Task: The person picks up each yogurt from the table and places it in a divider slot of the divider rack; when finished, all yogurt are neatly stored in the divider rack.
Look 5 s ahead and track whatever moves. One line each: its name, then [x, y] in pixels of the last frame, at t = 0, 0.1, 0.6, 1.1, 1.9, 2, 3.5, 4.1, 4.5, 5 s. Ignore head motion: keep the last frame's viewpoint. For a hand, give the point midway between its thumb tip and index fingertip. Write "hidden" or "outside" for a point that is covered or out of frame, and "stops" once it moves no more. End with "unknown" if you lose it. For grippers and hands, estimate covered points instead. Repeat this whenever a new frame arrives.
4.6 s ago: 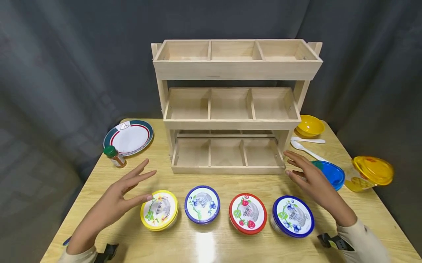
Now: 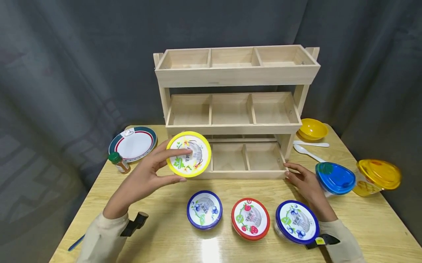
yellow-lidded vanilla yogurt cup: [189, 155] [190, 152] [189, 132] [188, 119] [186, 110] stops
left hand: [188, 168] [190, 165] [190, 145] [189, 129] [188, 120] [188, 120] [189, 113] [185, 114] [178, 118] [173, 134]

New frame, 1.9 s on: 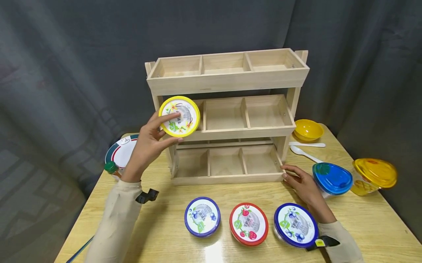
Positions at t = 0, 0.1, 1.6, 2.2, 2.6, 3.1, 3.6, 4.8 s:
left hand: [181, 127] [181, 126] [182, 119] [179, 120] [171, 125] [167, 141] [161, 157] [190, 217]

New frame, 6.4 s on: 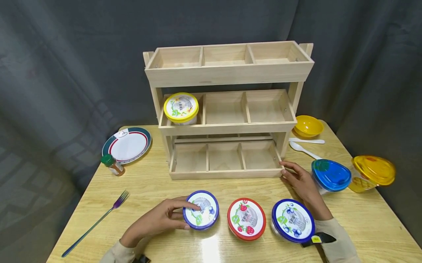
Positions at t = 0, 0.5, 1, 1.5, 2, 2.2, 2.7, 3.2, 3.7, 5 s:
blue-lidded blueberry yogurt cup: [201, 210] [205, 207] [206, 196] [209, 183] [214, 173] [218, 168] [223, 155] [228, 145] [234, 132] [228, 111]
left hand: [197, 220] [201, 218] [202, 206] [204, 195] [209, 186] [213, 181] [218, 169] [222, 159] [228, 147] [225, 124]

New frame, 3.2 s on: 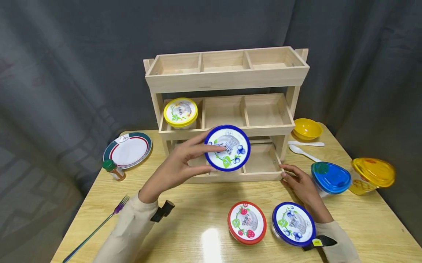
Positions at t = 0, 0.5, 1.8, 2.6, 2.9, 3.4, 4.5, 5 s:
blue-lidded blueberry yogurt cup: [227, 148] [232, 135] [226, 115] [224, 110] stops
left hand: [221, 162] [226, 150] [223, 127] [224, 119] [225, 119] [228, 117] [230, 128] [226, 152]

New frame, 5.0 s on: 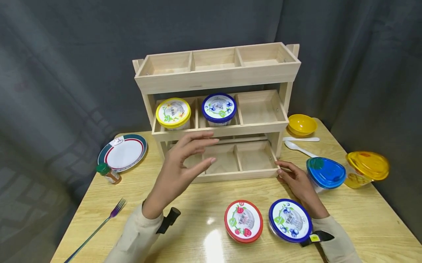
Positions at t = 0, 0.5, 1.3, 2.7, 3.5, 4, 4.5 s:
red-lidded strawberry yogurt cup: [244, 221] [244, 221] [244, 221] [244, 222] [237, 224] [221, 209] [214, 203]
left hand: [218, 151] [221, 186] [236, 213] [244, 235] [235, 237] [219, 224] [210, 218]

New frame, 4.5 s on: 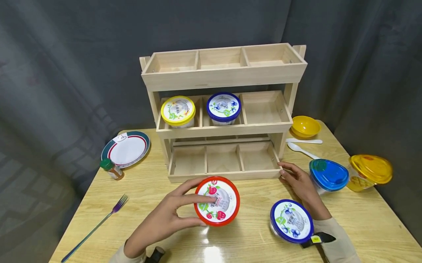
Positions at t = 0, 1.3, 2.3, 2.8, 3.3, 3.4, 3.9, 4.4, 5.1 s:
red-lidded strawberry yogurt cup: [217, 201] [200, 171] [189, 158] [187, 157] [186, 157] stops
left hand: [213, 216] [197, 184] [188, 168] [186, 165] [184, 164] [182, 163] [178, 161] [169, 165] [171, 173]
right hand: [284, 167] [284, 168] [284, 167] [284, 167] [284, 167] [284, 167] [284, 167] [282, 170] [295, 180]

